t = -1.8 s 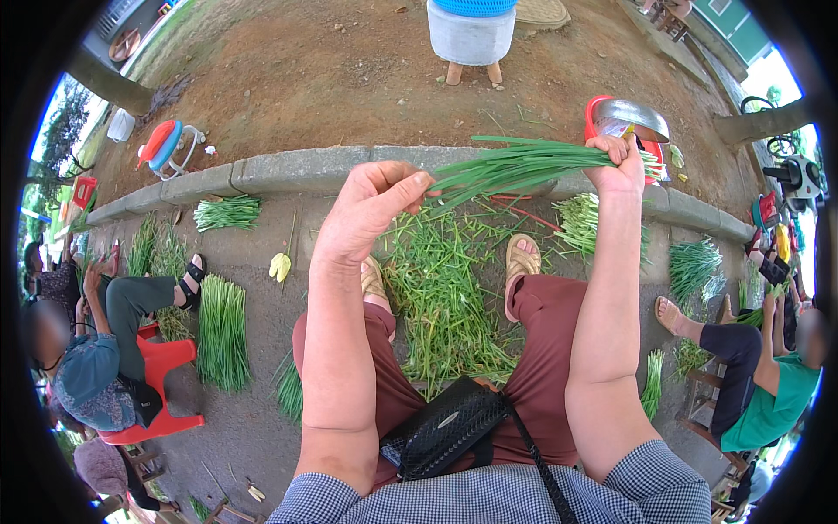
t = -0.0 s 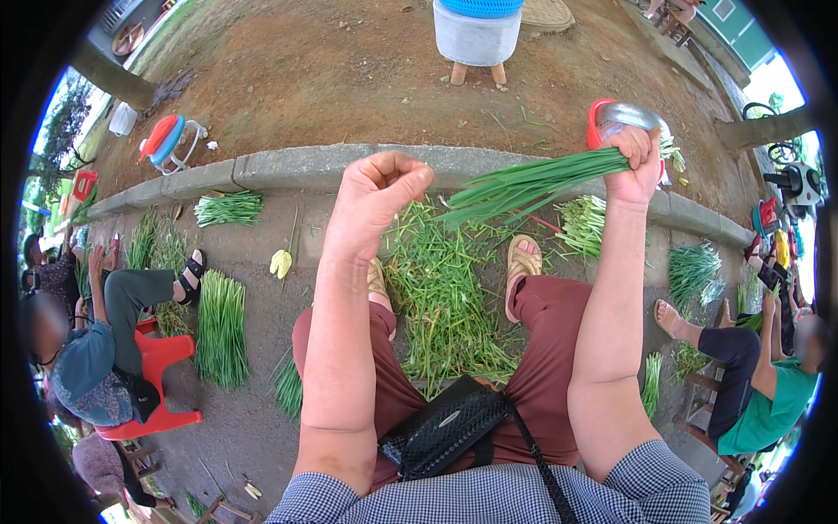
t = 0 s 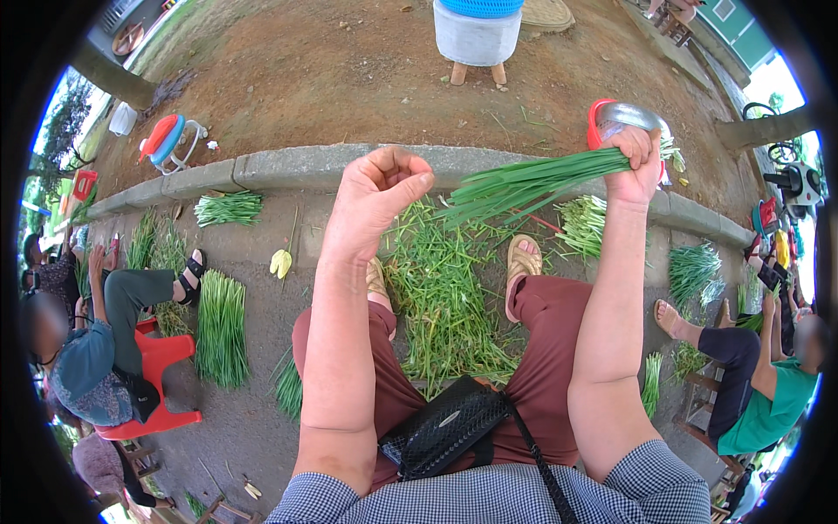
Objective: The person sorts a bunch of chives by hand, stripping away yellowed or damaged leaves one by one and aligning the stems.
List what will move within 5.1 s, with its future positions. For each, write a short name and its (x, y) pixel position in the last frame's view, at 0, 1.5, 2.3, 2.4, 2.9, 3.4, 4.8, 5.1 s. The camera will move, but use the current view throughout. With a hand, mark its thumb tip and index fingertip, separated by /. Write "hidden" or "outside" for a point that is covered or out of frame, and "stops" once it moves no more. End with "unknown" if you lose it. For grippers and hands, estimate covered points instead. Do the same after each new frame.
bunch of green chives: (557, 174) (548, 160) (548, 152) (548, 153) (551, 154) (547, 149) stops
left hand: (426, 171)/(424, 171) (436, 173)/(435, 175) (426, 161)/(432, 161) (430, 166)/(435, 167) (438, 176)/(436, 173) (420, 166)/(421, 160) (434, 181)/(438, 177) (395, 156)/(400, 150)
right hand: (659, 126)/(651, 154) (633, 135)/(629, 155) (638, 150)/(631, 162) stops

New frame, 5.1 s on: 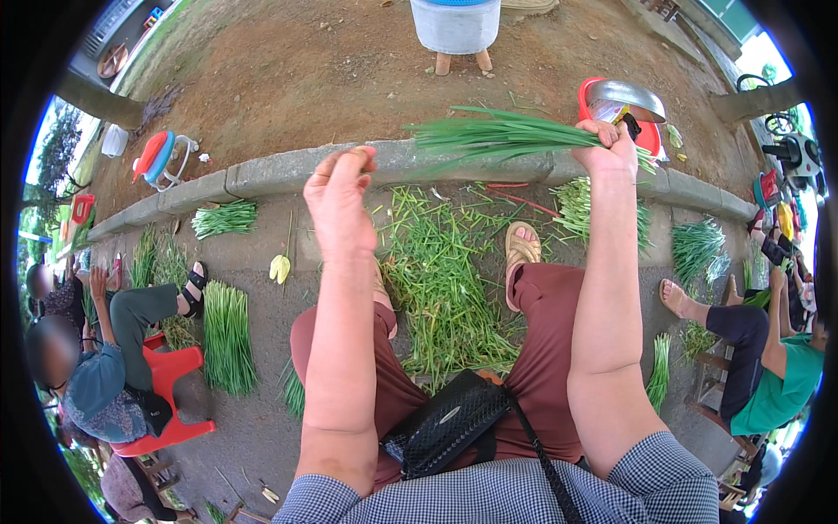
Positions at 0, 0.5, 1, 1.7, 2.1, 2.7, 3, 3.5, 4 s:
left hand: (369, 155)/(375, 148) (401, 157)/(408, 152) (424, 182)/(422, 179) (354, 153)/(351, 146) (383, 153)/(392, 152) (425, 184)/(426, 193) (404, 166)/(408, 172) (381, 151)/(375, 143) (454, 189)/(443, 177)

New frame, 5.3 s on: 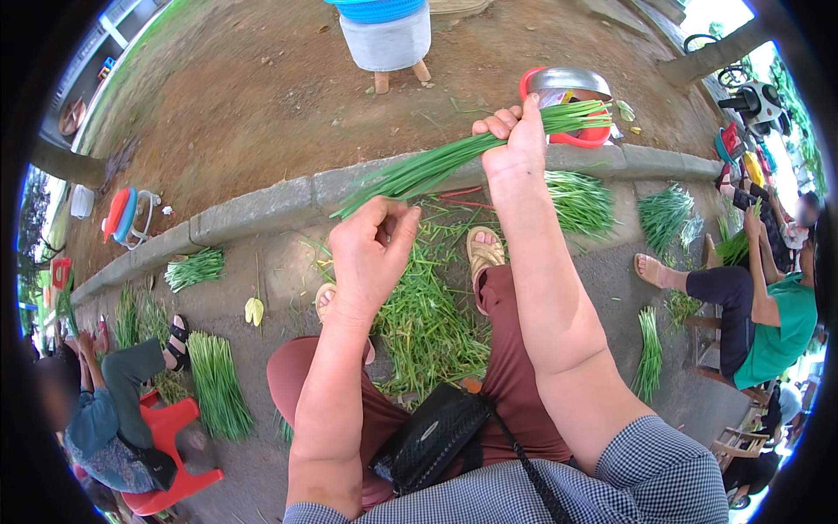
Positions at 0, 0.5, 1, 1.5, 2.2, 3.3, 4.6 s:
bunch of green chives: (469, 148) (463, 149) (487, 144) (492, 150) (462, 132) (459, 161) (462, 145)
left hand: (407, 216)/(399, 205) (423, 212)/(408, 163) (336, 182)/(342, 172) (348, 185)/(354, 175) (424, 208)/(374, 141) (346, 167)/(421, 187) (377, 197)/(376, 185)
right hand: (538, 96)/(517, 114) (520, 88)/(503, 112) (569, 69)/(555, 109) (568, 71)/(556, 105) (476, 80)/(451, 99) (512, 77)/(488, 70) (507, 82)/(503, 64)

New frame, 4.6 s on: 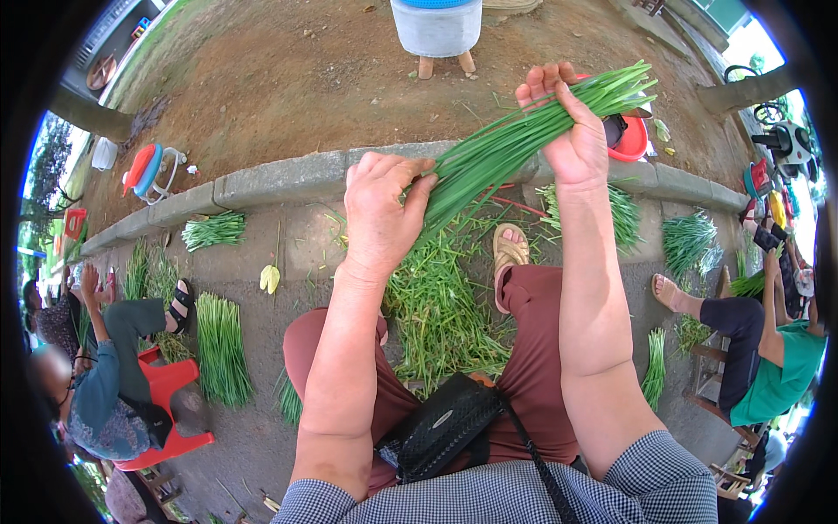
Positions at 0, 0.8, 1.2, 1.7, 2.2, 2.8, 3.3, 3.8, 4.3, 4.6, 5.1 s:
left hand: (424, 177)/(426, 165) (426, 178)/(425, 165) (420, 174)/(422, 164) (400, 161)/(397, 159) (329, 153)/(328, 148) (384, 175)/(379, 160) (422, 183)/(420, 165) (423, 180)/(424, 174) (404, 175)/(413, 177) (345, 159)/(357, 154) (381, 157)/(391, 162)
right hand: (566, 84)/(563, 66) (556, 85)/(550, 66) (543, 84)/(533, 72) (535, 85)/(524, 75) (572, 92)/(570, 84) (587, 89)/(589, 79) (586, 83)/(586, 71) (577, 83)/(575, 72) (568, 85)/(563, 74) (561, 91)/(560, 81) (573, 112)/(576, 107)

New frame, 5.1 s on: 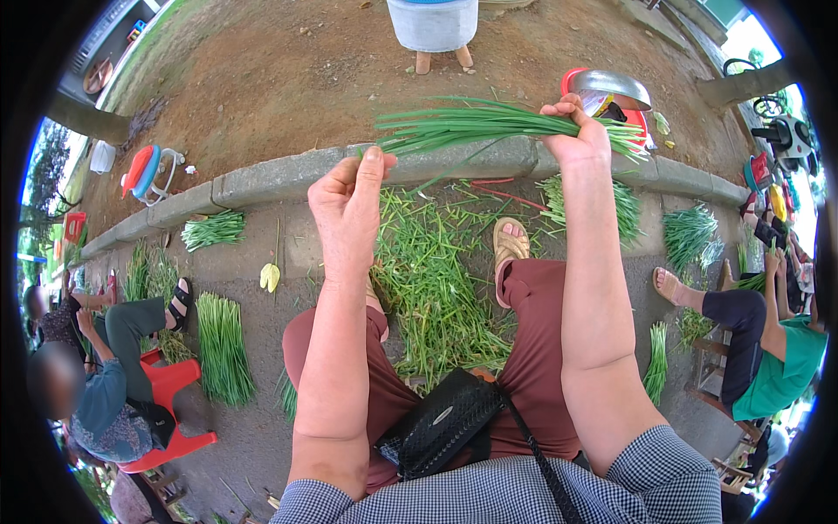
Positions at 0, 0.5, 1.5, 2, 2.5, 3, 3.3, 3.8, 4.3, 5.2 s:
bunch of green chives: (511, 122) (512, 119) (507, 120) (506, 124) (511, 120) (508, 120) (509, 119) (497, 120) (500, 112) (479, 128)
left hand: (378, 152)/(388, 156) (432, 201)/(428, 203) (412, 177)/(412, 177) (416, 185)/(413, 183) (363, 163)/(358, 158) (446, 202)/(441, 201) (433, 205)/(432, 200) (393, 166)/(395, 162) (358, 160)/(356, 151) (413, 161)/(404, 150)
right hand: (572, 104)/(575, 99) (576, 104)/(581, 103) (573, 99)/(577, 97) (573, 100)/(575, 97) (575, 103)/(581, 105) (573, 102)/(577, 102) (573, 103)/(576, 102) (564, 106)/(569, 104) (566, 112)/(573, 113) (543, 112)/(551, 110)

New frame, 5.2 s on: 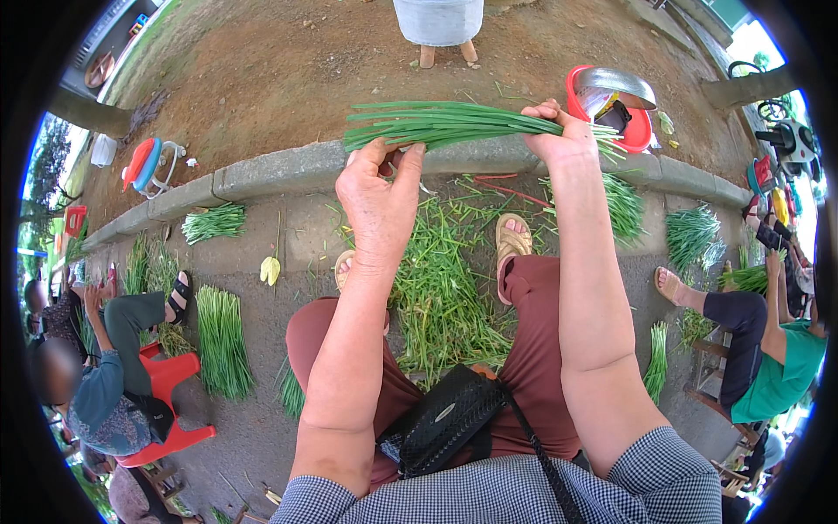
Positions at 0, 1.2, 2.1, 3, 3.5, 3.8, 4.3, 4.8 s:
bunch of green chives: (484, 122) (492, 121) (519, 111) (517, 114) (528, 121) (525, 128) stops
left hand: (417, 153)/(408, 142) (427, 165)/(422, 159) (364, 147)/(365, 138) (395, 166)/(392, 158) (381, 172)/(371, 174) (384, 155)/(386, 150) (403, 175)/(406, 168) (407, 176)/(408, 170)
right hand: (549, 108)/(557, 106) (557, 107)/(562, 103) (589, 109)/(594, 111) (585, 104)/(592, 108) (594, 104)/(599, 100) (595, 100)/(599, 95) stops

